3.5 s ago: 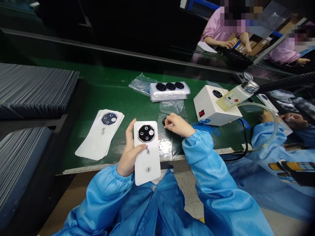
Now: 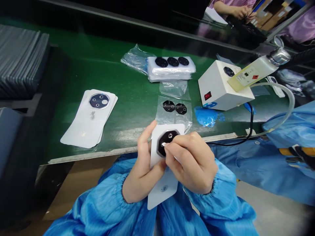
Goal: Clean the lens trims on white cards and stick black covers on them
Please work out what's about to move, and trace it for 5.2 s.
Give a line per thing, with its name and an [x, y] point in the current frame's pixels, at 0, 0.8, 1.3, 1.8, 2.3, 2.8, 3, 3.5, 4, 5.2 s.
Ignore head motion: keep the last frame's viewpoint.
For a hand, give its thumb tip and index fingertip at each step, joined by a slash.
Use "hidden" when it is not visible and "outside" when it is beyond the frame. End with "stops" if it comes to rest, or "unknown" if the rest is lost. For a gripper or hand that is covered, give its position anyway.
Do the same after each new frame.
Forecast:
white card with octagonal lens trim: [165, 166] [163, 165] [164, 165] [164, 167] [163, 167] [163, 167] [167, 173] [168, 178] [168, 172] [172, 184]
small white wiping cloth: [165, 146] [168, 146] [165, 146] [166, 145] [177, 150] [192, 158] [199, 162] [201, 175] [183, 169] hidden
left hand: [166, 155]/[153, 124] [162, 160]/[154, 123] [163, 159]/[157, 124] [165, 159]/[158, 122] [164, 159]/[160, 124] [163, 161]/[162, 126] [167, 168]/[157, 126] [169, 174]/[152, 129] [165, 169]/[160, 132] [168, 183]/[150, 131]
right hand: [170, 150]/[165, 154] [172, 150]/[168, 153] [170, 150]/[166, 153] [172, 150]/[168, 153] [171, 148]/[164, 150] [170, 147]/[167, 153] [184, 156]/[183, 160] [187, 167]/[188, 172] [177, 160]/[172, 166] unknown

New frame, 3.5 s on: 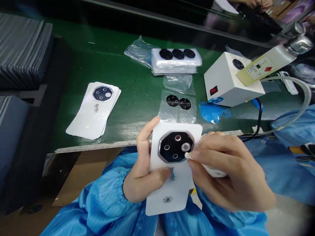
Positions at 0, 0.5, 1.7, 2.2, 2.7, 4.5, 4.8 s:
white card with octagonal lens trim: [172, 169] [171, 163] [176, 175] [177, 175] [171, 160] [175, 170] [173, 164]
small white wiping cloth: [207, 167] [186, 161] hidden [212, 181] [192, 167] hidden [193, 167]
left hand: [172, 166]/[156, 120] [168, 162]/[164, 123] [171, 174]/[154, 121] [169, 178]/[153, 125] [171, 163]/[165, 127] [171, 169]/[160, 120] [170, 165]/[166, 123]
right hand: [192, 159]/[192, 163] [180, 153]/[175, 158] unknown

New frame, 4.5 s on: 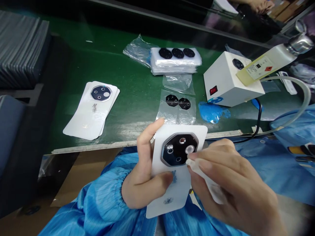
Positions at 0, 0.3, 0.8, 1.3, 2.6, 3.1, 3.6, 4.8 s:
white card with octagonal lens trim: [174, 172] [173, 166] [169, 162] [167, 158] [175, 182] [173, 172] [170, 163] [168, 157]
small white wiping cloth: hidden [192, 169] [186, 162] [184, 159] hidden [200, 168] [188, 159] [186, 159]
left hand: [170, 171]/[159, 121] [169, 166]/[165, 124] [171, 163]/[163, 122] [167, 158]/[169, 123] [171, 181]/[161, 124] [169, 168]/[159, 122] [168, 164]/[164, 122] [173, 159]/[164, 126]

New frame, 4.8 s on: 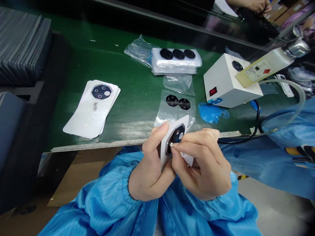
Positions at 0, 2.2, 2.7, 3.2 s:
white card with octagonal lens trim: [168, 156] [174, 176] [174, 170] [172, 165]
small white wiping cloth: [186, 157] hidden [199, 173] [191, 165]
left hand: [173, 158]/[165, 125] [166, 179]/[161, 124] [166, 173]/[169, 124] [172, 169]/[171, 126]

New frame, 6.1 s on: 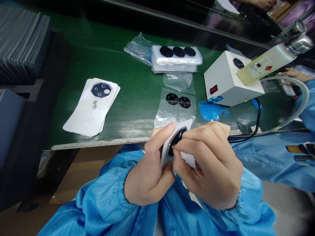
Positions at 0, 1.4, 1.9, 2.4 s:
white card with octagonal lens trim: [170, 159] [177, 175] [173, 173] [173, 169]
left hand: [170, 162]/[172, 123] [169, 179]/[161, 121] [172, 175]/[156, 115] [169, 173]/[150, 114]

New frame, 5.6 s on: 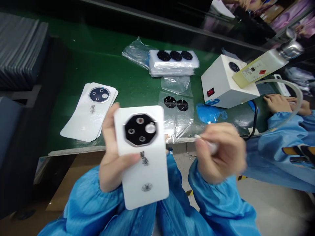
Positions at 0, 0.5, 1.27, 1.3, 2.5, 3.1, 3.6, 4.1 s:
white card with octagonal lens trim: [143, 156] [142, 154] [162, 179] [161, 179] [161, 174] [161, 177] stops
left hand: [145, 155]/[118, 107] [142, 145]/[114, 103] [164, 176]/[126, 102] [163, 177]/[125, 102] [166, 174]/[129, 108] [165, 175]/[132, 109] [163, 179]/[133, 109] [165, 182]/[127, 112]

